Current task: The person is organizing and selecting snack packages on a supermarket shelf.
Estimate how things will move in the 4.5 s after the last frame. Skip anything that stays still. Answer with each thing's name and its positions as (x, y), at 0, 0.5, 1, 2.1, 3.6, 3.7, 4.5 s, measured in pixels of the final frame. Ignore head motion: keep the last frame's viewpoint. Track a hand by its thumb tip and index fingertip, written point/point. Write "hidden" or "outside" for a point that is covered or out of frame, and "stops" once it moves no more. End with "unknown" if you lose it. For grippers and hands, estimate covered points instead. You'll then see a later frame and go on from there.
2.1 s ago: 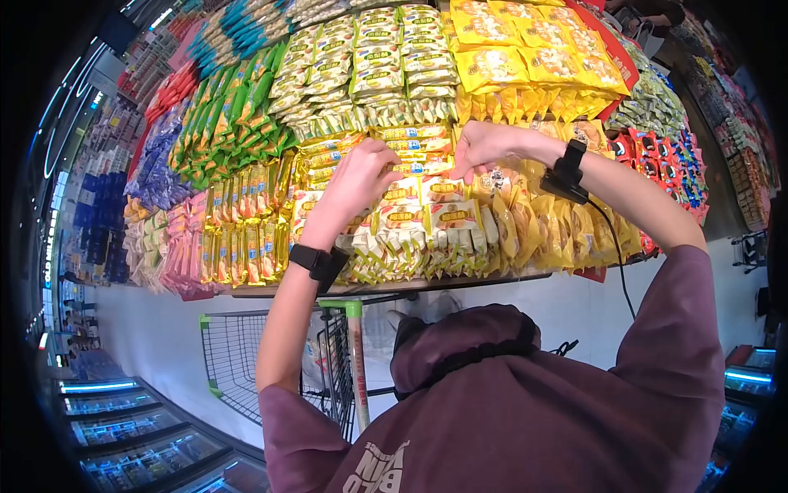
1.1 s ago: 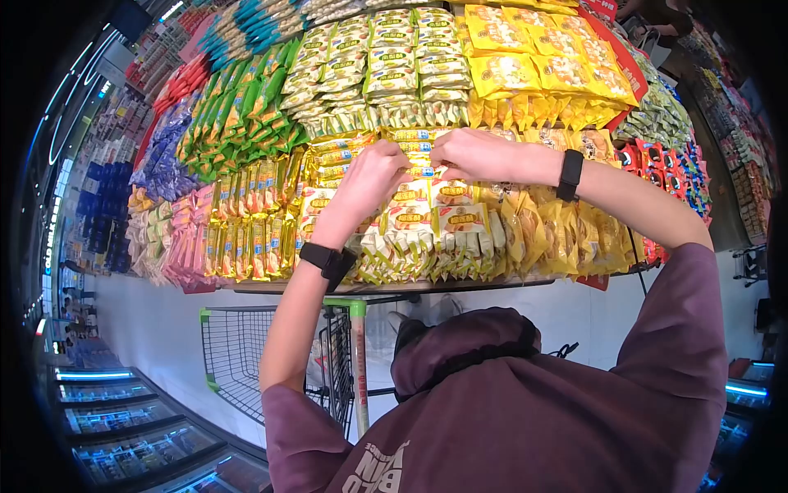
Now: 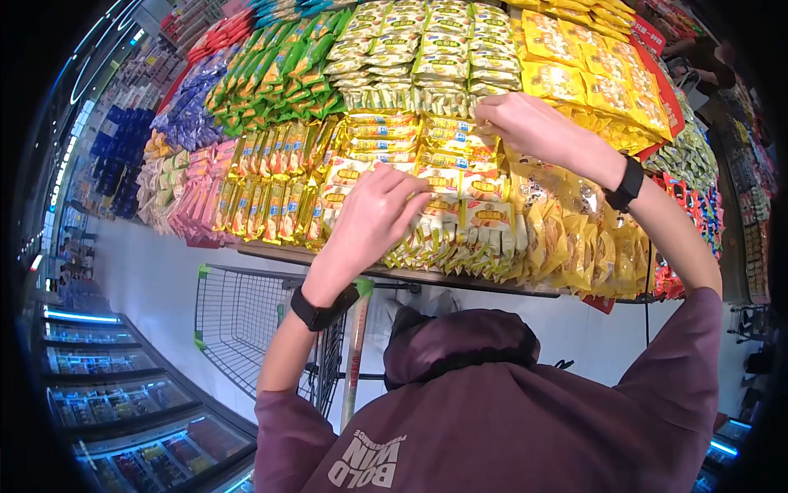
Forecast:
red wafer packet: hidden (310, 339) (310, 339) (320, 336) (302, 291) (326, 280) (388, 264)
clear plastic bag of snacks: (316, 330) (316, 330) (299, 329) (327, 316) (299, 325) stops
left hand: (424, 199)/(426, 183) (381, 332)/(386, 316) (293, 371)/(290, 367) (298, 361)/(299, 358) (279, 277)/(291, 273) (296, 261)/(309, 259) (327, 244)/(345, 247)
right hand: (493, 133)/(493, 120) (385, 171)/(371, 172) (266, 319)/(266, 318) (325, 340)/(326, 332) (329, 260)/(338, 266) (354, 243)/(370, 256) (413, 240)/(416, 240)

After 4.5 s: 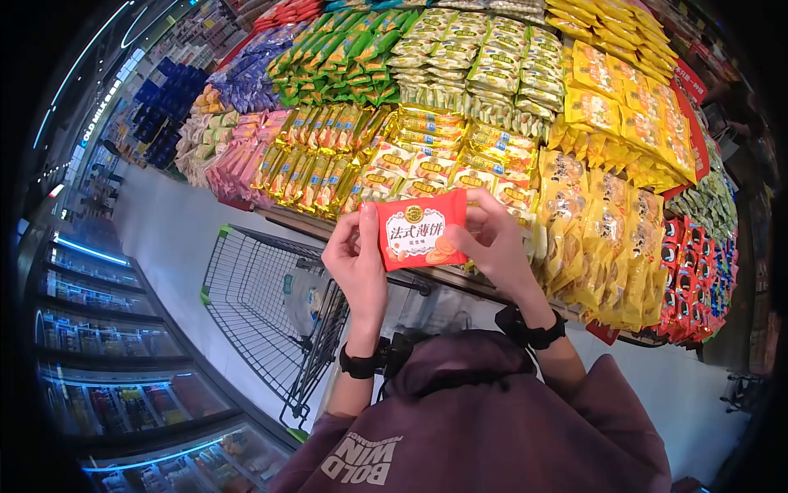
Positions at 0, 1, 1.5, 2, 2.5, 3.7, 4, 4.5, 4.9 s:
red wafer packet: (421, 230) (416, 244) (376, 239) (344, 190) (291, 181) (260, 172) (253, 167) (230, 160) (201, 154)
wire shopping cart with green corners: (283, 311) (283, 311) (283, 311) (277, 301) (259, 291) (227, 260) (225, 254) (212, 241) (201, 234)
left hand: (366, 208)/(381, 216) (416, 255)/(397, 227) (376, 248)/(356, 215) (353, 293)/(339, 282) (336, 302)/(331, 283) (280, 268)/(277, 253) (269, 258)/(269, 242) (253, 255)/(255, 240) (243, 247)/(245, 231)
right hand: (445, 219)/(448, 221) (437, 273)/(452, 206) (389, 277)/(380, 222) (358, 228)/(370, 177) (310, 217)/(319, 167) (271, 208)/(280, 163) (265, 201)/(268, 157) (238, 186)/(242, 149) (213, 178)/(213, 144)

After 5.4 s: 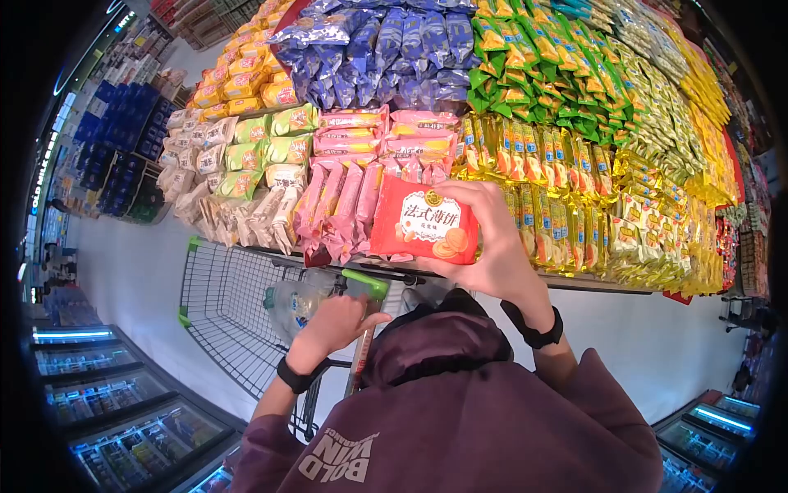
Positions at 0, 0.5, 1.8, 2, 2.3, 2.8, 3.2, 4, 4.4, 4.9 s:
red wafer packet: (425, 221) (396, 220) (424, 246) (416, 231) (408, 232) (406, 242) (403, 231) (411, 215) (410, 215) (396, 202)
left hand: (383, 317)/(356, 310) (384, 225)/(379, 199) (369, 212)/(371, 223) (348, 220)/(361, 226) (410, 249)/(398, 224) (405, 255)/(397, 225) (393, 232)/(379, 198) (391, 233)/(378, 199) (394, 228)/(381, 199) (397, 229)/(374, 206)
right hand: (426, 260)/(445, 191) (410, 250)/(431, 175) (447, 251)/(443, 229) (430, 246)/(441, 224) (423, 243)/(437, 208) (422, 257)/(427, 220) (430, 246)/(429, 211) (437, 236)/(441, 204) (437, 239)/(447, 194) (413, 255)/(421, 202)

